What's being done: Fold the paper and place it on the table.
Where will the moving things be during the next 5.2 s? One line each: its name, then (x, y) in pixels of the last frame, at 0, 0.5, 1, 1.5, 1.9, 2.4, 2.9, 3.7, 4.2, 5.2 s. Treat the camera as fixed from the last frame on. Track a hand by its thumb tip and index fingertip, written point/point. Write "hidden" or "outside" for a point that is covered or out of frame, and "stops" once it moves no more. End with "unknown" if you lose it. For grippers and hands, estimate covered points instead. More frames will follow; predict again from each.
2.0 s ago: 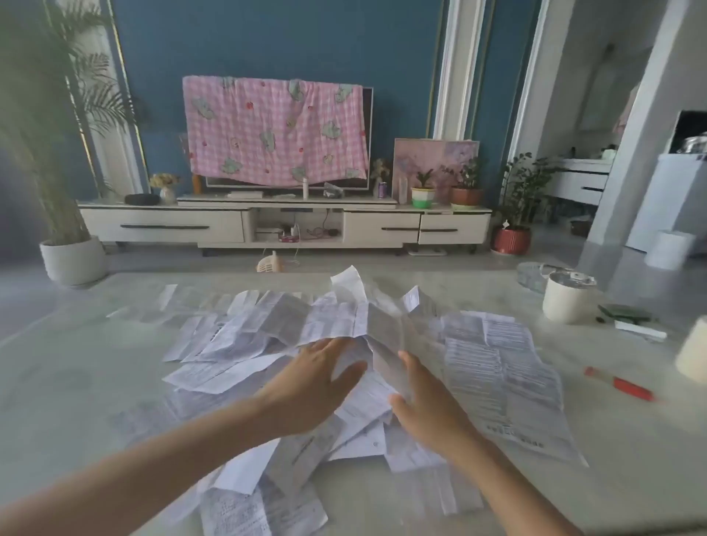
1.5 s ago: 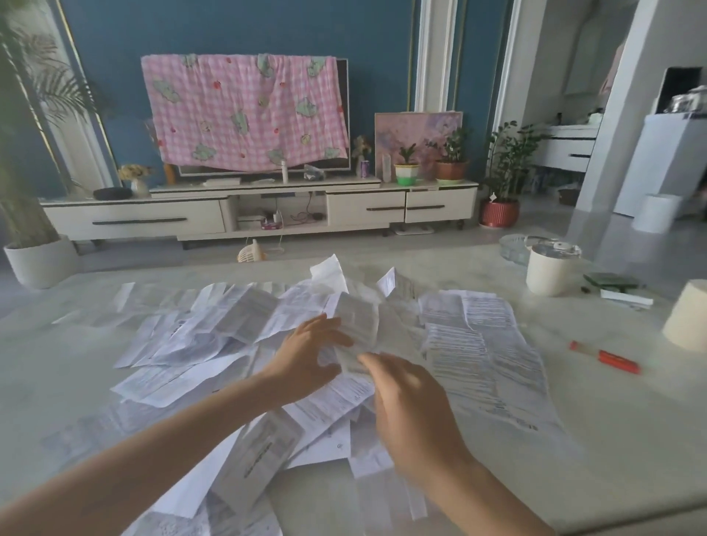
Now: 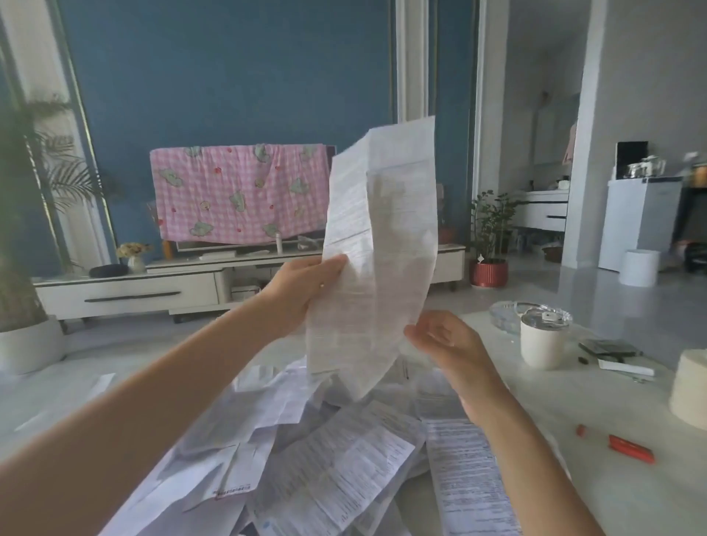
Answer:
long white printed leaflet: (373, 260) (370, 274) (368, 246) (328, 329) (248, 334) (219, 392) (236, 449) (231, 490) outside (260, 445)
left hand: (345, 259)/(348, 274) (335, 222)/(334, 237) (354, 168)/(325, 185) (278, 256)/(277, 231) (197, 229)/(184, 219) (190, 374)/(206, 368) (193, 433)/(214, 442) (192, 416)/(219, 451) (217, 510)/(226, 511) (208, 415)/(233, 428)
right hand: (400, 329)/(407, 319) (407, 318)/(400, 314) (419, 216)/(423, 213) (378, 228)/(381, 229) (290, 235)/(311, 247) (255, 271)/(258, 283) (259, 427)/(257, 425) (280, 431)/(256, 428) (233, 509)/(235, 493) (281, 442)/(276, 443)

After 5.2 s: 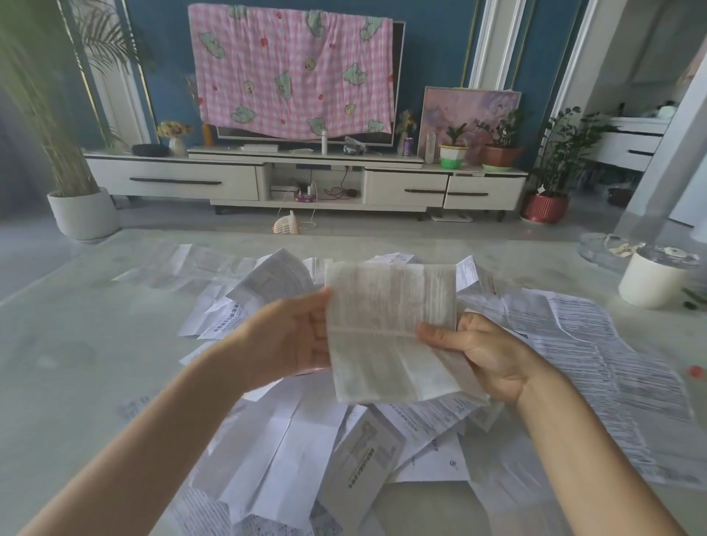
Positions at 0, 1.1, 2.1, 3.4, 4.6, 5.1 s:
long white printed leaflet: (392, 332) (383, 357) (376, 346) (389, 430) (379, 323) (378, 355)
left hand: (338, 293)/(366, 310) (346, 351)/(365, 331) (367, 333)/(383, 332) (383, 320)/(384, 336) (348, 321)/(365, 324) (372, 342)/(381, 357)
right hand: (417, 333)/(400, 333) (410, 341)/(393, 329) (397, 314)/(388, 314) (365, 339)/(394, 384) (396, 331)/(378, 313) (413, 339)/(385, 350)

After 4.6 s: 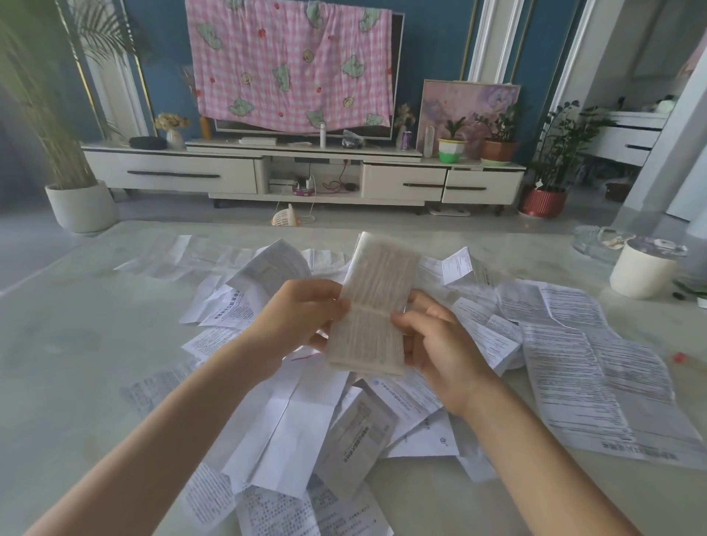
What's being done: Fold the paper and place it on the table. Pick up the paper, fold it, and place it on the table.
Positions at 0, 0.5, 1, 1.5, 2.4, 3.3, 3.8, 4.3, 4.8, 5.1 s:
long white printed leaflet: (373, 307) (372, 338) (370, 329) (369, 347) (166, 316) (74, 317) (76, 314) (60, 316) stops
long white printed leaflet: (219, 256) (219, 256) (219, 256) (219, 256) (219, 256) (219, 256) (219, 256) (219, 256) (180, 230) (154, 135)
left hand: (344, 306)/(360, 308) (367, 325)/(376, 340) (369, 345)/(367, 324) (351, 301)/(351, 337) (134, 268)/(147, 314) (64, 322)/(89, 299) (60, 298)/(70, 279) (43, 285)/(67, 269) (65, 257)/(75, 234) (97, 218)/(91, 194)
right hand: (390, 315)/(372, 298) (406, 323)/(379, 332) (375, 341)/(376, 325) (366, 290)/(370, 341) (195, 258)/(200, 312) (84, 291)/(111, 288) (137, 275)/(138, 269) (150, 297)/(180, 272) (127, 205)/(129, 178) (139, 101)/(130, 74)

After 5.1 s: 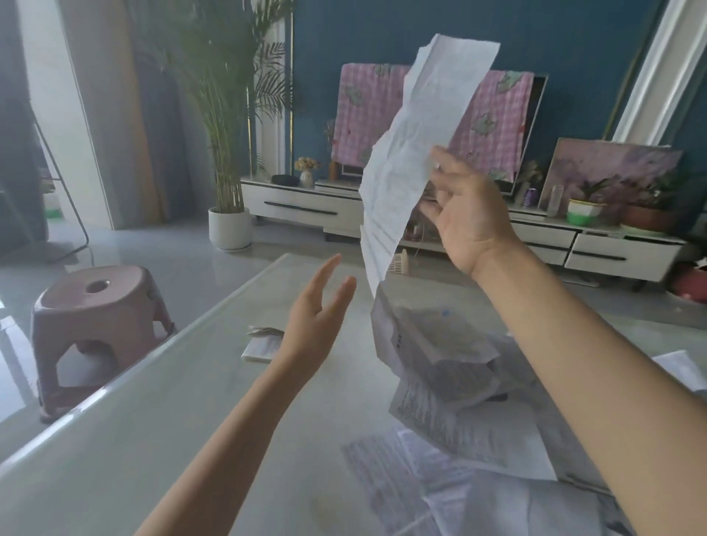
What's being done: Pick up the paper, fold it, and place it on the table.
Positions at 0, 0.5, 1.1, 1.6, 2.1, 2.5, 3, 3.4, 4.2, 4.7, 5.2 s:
long white printed leaflet: (395, 199) (503, 163) (667, 351) (670, 386) (691, 347) (611, 343) (618, 400) (649, 392) (610, 449) (646, 499) outside
left hand: (356, 275)/(344, 249) (501, 204)/(506, 197) outside outside outside (698, 310)/(677, 320) (636, 425)/(621, 422) (643, 422)/(650, 423) (564, 412)/(554, 422) (647, 503)/(551, 478) outside
right hand: (427, 176)/(418, 151) (676, 109)/(650, 96) outside outside outside outside outside outside outside outside outside

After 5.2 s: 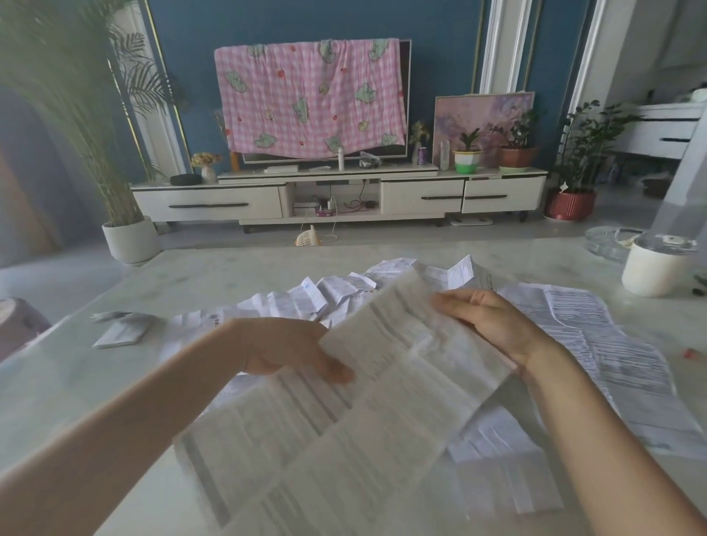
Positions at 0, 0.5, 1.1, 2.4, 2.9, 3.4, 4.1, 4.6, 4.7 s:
long white printed leaflet: (359, 409) (371, 355) (374, 363) (371, 361) (390, 359) (394, 351) (393, 358) (383, 364) (388, 364)
left hand: (348, 378)/(359, 380) (349, 324)/(363, 321) (327, 329)/(352, 322) (328, 308)/(332, 331) (344, 310)/(323, 304) (344, 302)/(327, 298) (347, 302)/(342, 313) (339, 301)/(347, 315) (343, 304)/(350, 312)
right hand: (434, 292)/(418, 304) (401, 335)/(387, 334) (410, 335)/(391, 326) (418, 297)/(419, 308) (416, 307)/(410, 308) (423, 301)/(415, 307) (421, 306)/(414, 307) (412, 311)/(408, 314) (414, 311)/(412, 313)

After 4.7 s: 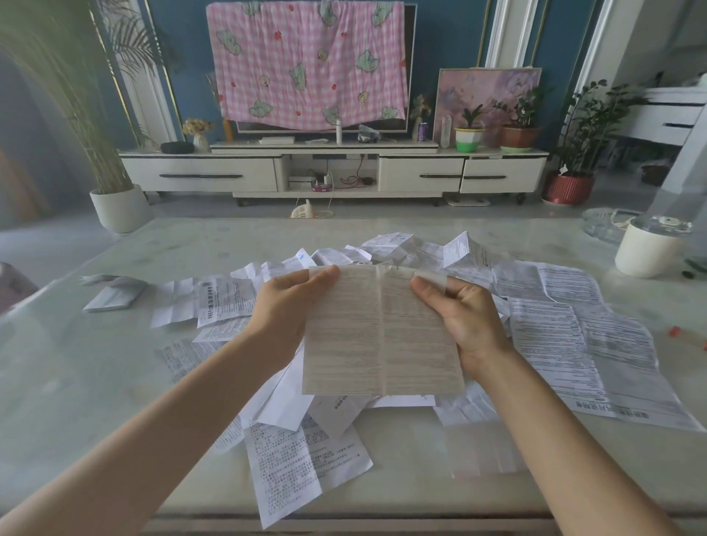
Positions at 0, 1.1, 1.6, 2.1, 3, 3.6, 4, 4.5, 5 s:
long white printed leaflet: (381, 330) (385, 384) (378, 385) (355, 374) (388, 312) (356, 327) (349, 325) (343, 339) (325, 348)
left hand: (338, 270)/(345, 278) (383, 299)/(377, 314) (385, 300)/(367, 313) (352, 278)/(342, 305) (334, 267)/(367, 316) (315, 323)/(334, 328) (297, 330)/(321, 325) (274, 324)/(296, 319) (304, 332)/(309, 334)
right hand: (410, 279)/(407, 281) (370, 312)/(374, 319) (363, 311)/(364, 320) (375, 324)/(368, 336) (407, 294)/(401, 293) (381, 320)/(366, 324) (383, 327)/(362, 316) (407, 336)/(404, 337) (410, 336)/(388, 345)

